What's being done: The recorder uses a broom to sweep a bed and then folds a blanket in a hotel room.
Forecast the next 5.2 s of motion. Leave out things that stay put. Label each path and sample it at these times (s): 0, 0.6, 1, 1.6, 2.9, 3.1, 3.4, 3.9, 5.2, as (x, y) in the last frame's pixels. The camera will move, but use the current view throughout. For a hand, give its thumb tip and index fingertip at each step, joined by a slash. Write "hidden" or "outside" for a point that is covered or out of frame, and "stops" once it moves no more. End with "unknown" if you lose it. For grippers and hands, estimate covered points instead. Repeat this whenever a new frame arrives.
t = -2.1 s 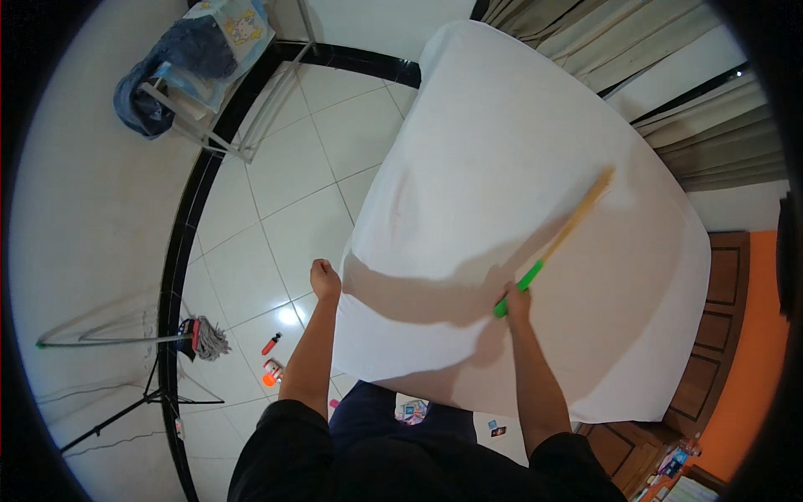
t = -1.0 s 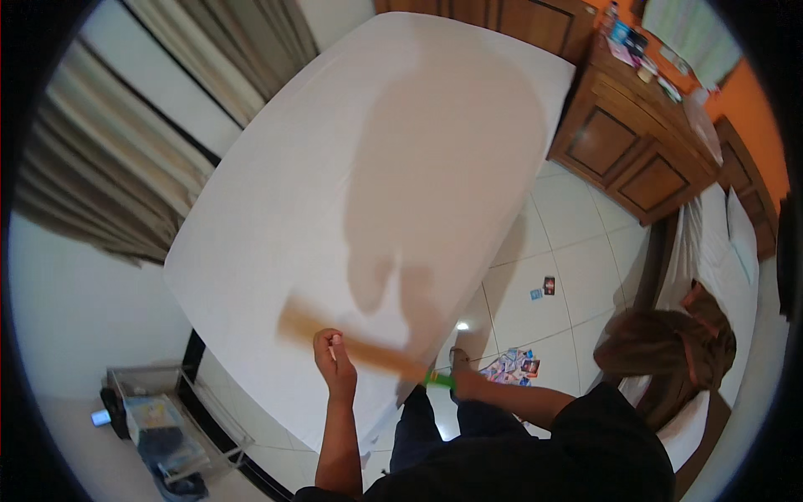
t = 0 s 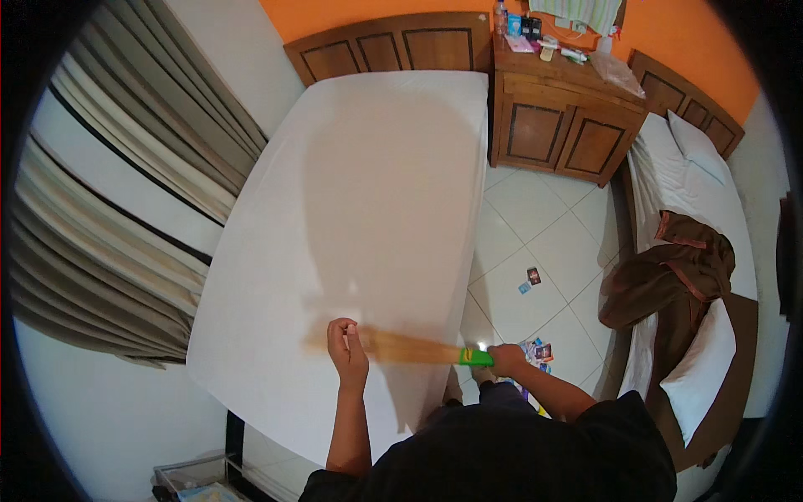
stick broom with green handle: (406, 349) (423, 241) (419, 269) (423, 218) (399, 123) (416, 148) (440, 90) (407, 118) (427, 124)
left hand: (351, 326)/(356, 328) (320, 317)/(323, 320) (365, 249)/(364, 252) (425, 153)/(423, 155) (390, 92)/(389, 95) (390, 75)/(389, 78) (399, 68)/(398, 70) (403, 65)/(401, 65) (409, 76)/(407, 77)
right hand: (495, 363)/(499, 356) (478, 324)/(487, 315) (485, 285)/(493, 275) (488, 225)/(494, 219) (451, 130)/(455, 130) (458, 130)/(454, 128) (468, 112)/(475, 114) (459, 113)/(462, 113) (476, 126)/(483, 127)

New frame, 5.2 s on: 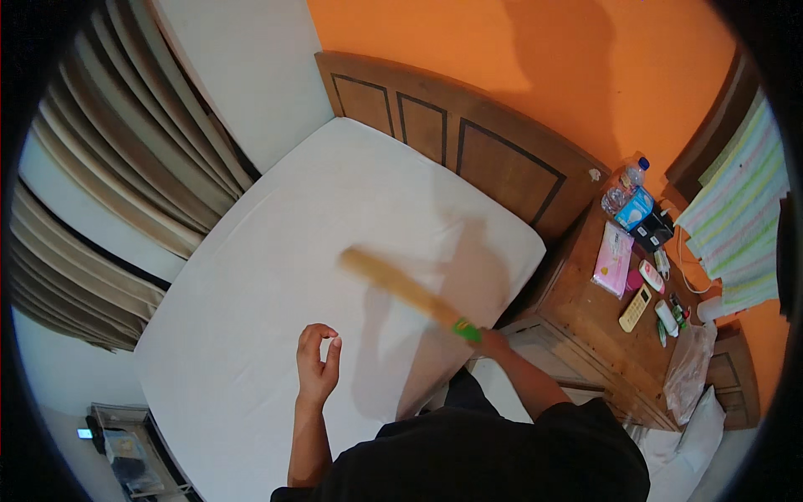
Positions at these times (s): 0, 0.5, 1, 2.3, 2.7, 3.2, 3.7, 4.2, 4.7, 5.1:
stick broom with green handle: (413, 295) (409, 304) (386, 287) (448, 207) (353, 320) (383, 253) (484, 263) (543, 302) (579, 315) (596, 339)
left hand: (337, 338)/(334, 337) (326, 355)/(324, 354) (326, 349)/(323, 346) (291, 348)/(287, 347) (277, 356)/(275, 356) (287, 367)/(284, 366) (329, 359)/(328, 360) (423, 358)/(419, 357) (586, 362)/(582, 359) (643, 361)/(642, 360)
right hand: (468, 339)/(480, 336) (460, 360)/(474, 358) (413, 360)/(425, 360) (435, 244)/(447, 249) (416, 314)/(422, 298) (426, 309)/(440, 307) (488, 316)/(493, 325) (588, 400)/(602, 379) (637, 400)/(650, 386) (636, 439)/(644, 437)

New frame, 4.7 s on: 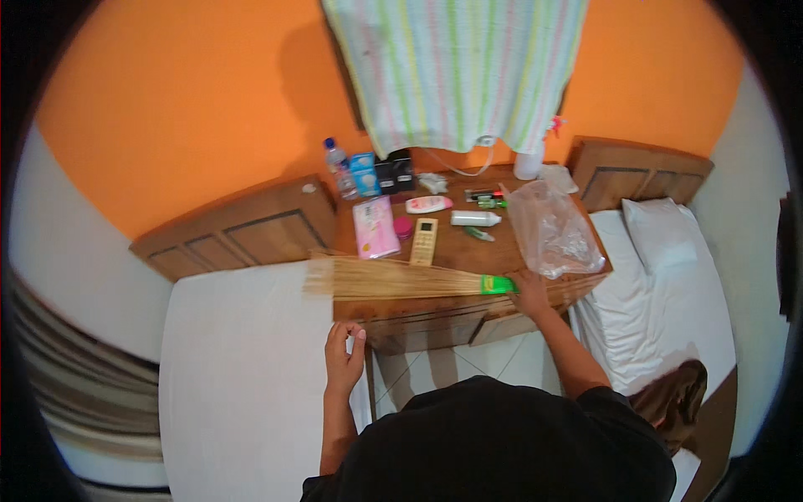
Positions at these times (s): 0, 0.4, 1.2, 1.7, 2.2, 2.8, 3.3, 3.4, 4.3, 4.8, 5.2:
stick broom with green handle: (412, 281) (433, 283) stops
brown blanket with satin trim: (674, 399) (674, 399) (674, 399) (674, 399) (672, 413) (681, 409) (719, 406) (716, 410) (675, 423) (649, 396) (616, 427)
left hand: (360, 334)/(357, 335) (426, 285)/(425, 285) (612, 341)/(612, 338) (660, 409)/(662, 405) (640, 437)/(644, 437) (651, 438)/(649, 439) (684, 450)/(686, 451) (669, 441)/(672, 444) (644, 414)/(646, 420) (641, 372)/(647, 371) (598, 408)/(602, 405)
right hand: (510, 294)/(508, 274) (541, 322)/(548, 313) (616, 460)/(617, 460) (650, 491)/(651, 491) outside (649, 487)/(649, 491) (673, 457)/(677, 454) (674, 452)/(679, 452) (633, 474)/(640, 472) (691, 420)/(694, 409) (688, 434)/(692, 424)

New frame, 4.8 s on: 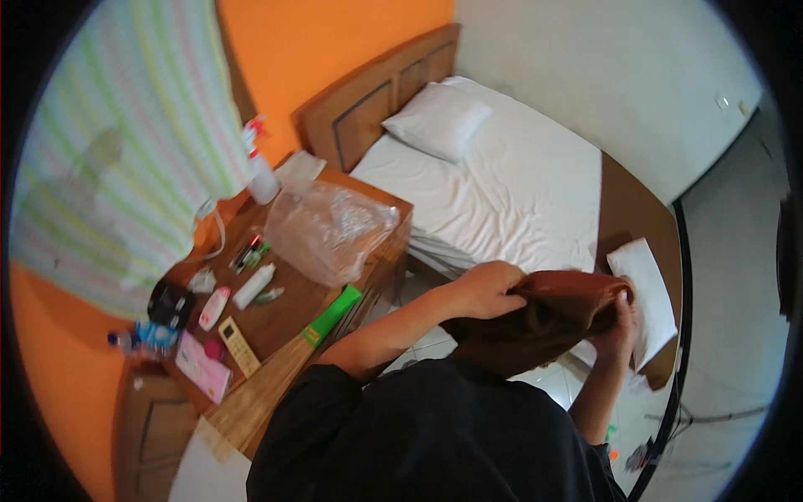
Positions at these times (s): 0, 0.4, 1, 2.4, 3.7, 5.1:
brown blanket with satin trim: (546, 320) (537, 344) (526, 372) (589, 389) (564, 425) (564, 430)
left hand: (517, 296)/(524, 287) (505, 354)/(507, 341) (485, 394)/(484, 386) (592, 280)/(607, 273) (633, 391)/(636, 385) (548, 398)/(556, 384)
right hand: (615, 294)/(609, 279) (623, 300)/(619, 289) (645, 295)/(639, 282) (696, 433)/(699, 423) (644, 434)/(650, 418) (677, 445)/(684, 428)

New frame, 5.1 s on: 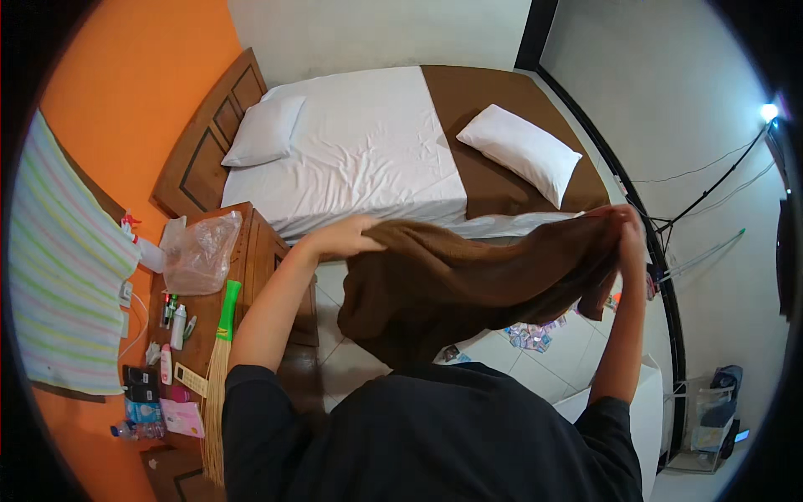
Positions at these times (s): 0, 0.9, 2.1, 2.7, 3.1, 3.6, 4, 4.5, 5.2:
brown blanket with satin trim: (464, 286) (483, 275) (444, 309) (423, 326) (428, 331) (481, 315) (503, 318) (493, 294) (499, 306)
left hand: (387, 257)/(396, 244) (372, 235)/(378, 223) (330, 249)/(321, 249) (416, 349)/(415, 335) (380, 331)/(379, 329) (457, 280)/(459, 275) (492, 291)/(496, 286) (438, 251)/(435, 243) (500, 239)/(492, 213)
right hand: (622, 226)/(614, 205) (610, 202)/(601, 183) (585, 284)/(585, 287) (430, 348)/(431, 342) (476, 300)/(472, 298) (533, 266)/(526, 253) (519, 266)/(506, 253) (536, 253)/(527, 255) (517, 282)/(504, 268)

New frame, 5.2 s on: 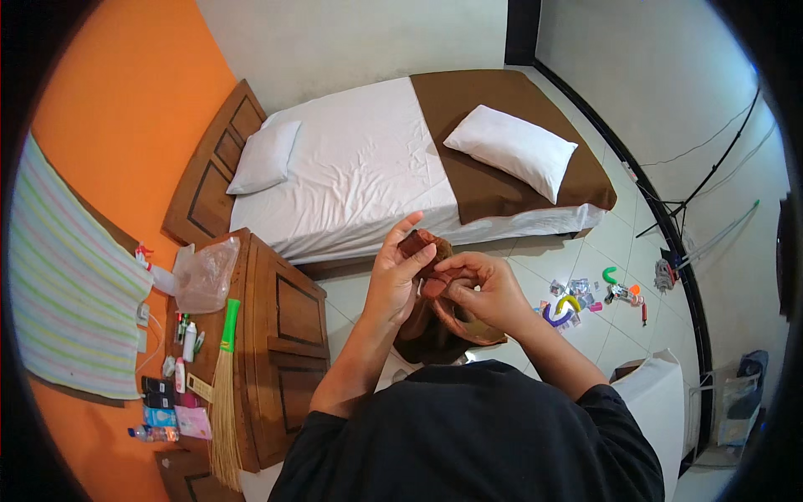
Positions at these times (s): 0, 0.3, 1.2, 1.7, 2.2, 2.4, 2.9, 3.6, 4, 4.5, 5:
brown blanket with satin trim: (437, 314) (429, 309) (435, 314) (390, 318) (326, 307) (363, 297) (391, 294) (439, 298) (467, 306) (488, 325) (489, 312)
left hand: (430, 246)/(423, 220) (424, 256)/(429, 243) (427, 276)/(426, 251) (345, 289)/(326, 259) (144, 278)/(121, 254) (124, 278)/(110, 263) (132, 231)/(127, 223) (177, 203)/(168, 196) (209, 185)/(197, 179) (292, 166)/(283, 153) (267, 128)/(258, 118)
right hand: (456, 288)/(441, 274) (437, 276)/(438, 267) (435, 286)/(435, 275) (411, 323)/(410, 318) (429, 310)/(424, 301) (493, 239)/(488, 233) (556, 266)/(552, 263) (617, 311)/(615, 311) (622, 325)/(612, 322) (613, 358)/(614, 355) (639, 400)/(643, 400)

